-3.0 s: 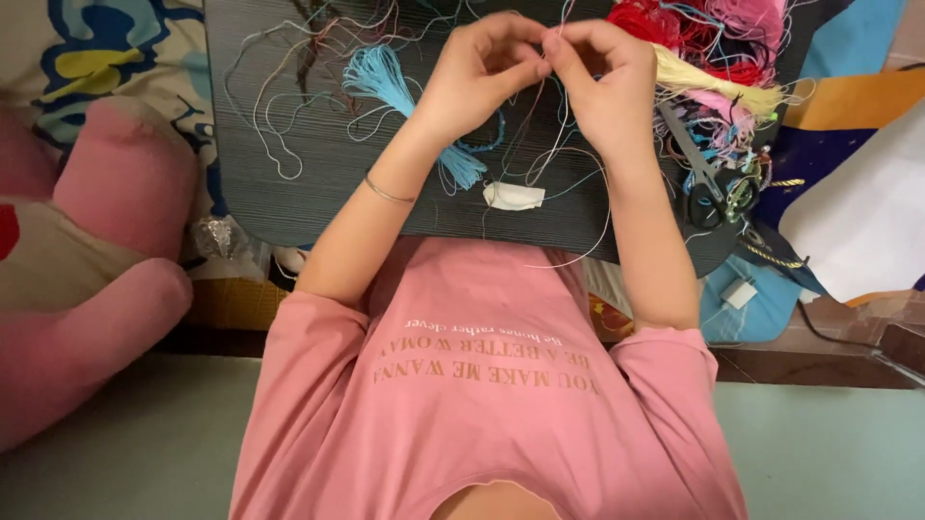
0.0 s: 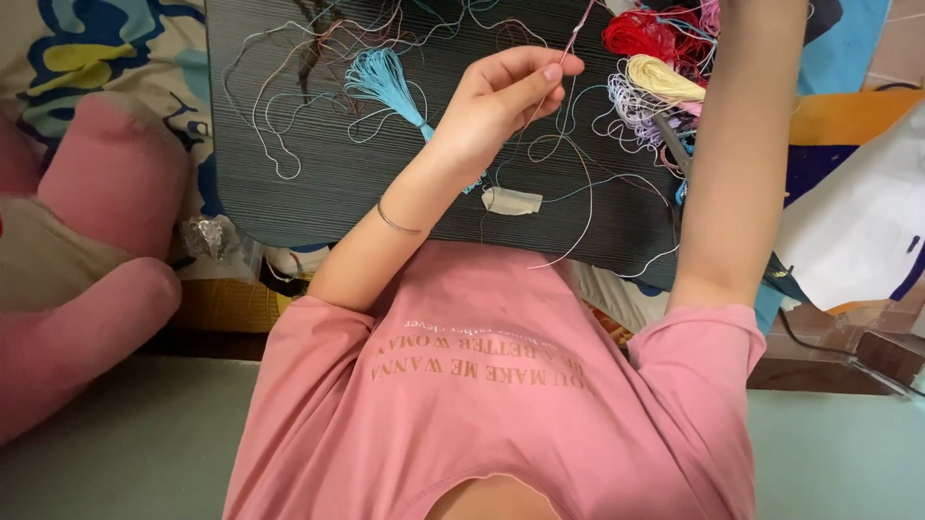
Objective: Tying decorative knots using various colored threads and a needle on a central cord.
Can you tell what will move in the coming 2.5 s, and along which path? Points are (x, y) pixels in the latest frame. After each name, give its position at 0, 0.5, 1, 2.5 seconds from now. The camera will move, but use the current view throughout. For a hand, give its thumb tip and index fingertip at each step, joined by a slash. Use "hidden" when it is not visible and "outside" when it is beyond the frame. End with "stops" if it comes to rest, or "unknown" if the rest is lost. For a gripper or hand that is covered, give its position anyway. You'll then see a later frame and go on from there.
left hand: (558, 73)/(577, 63) (556, 73)/(575, 67) (551, 82)/(571, 49) (542, 55)/(559, 24)

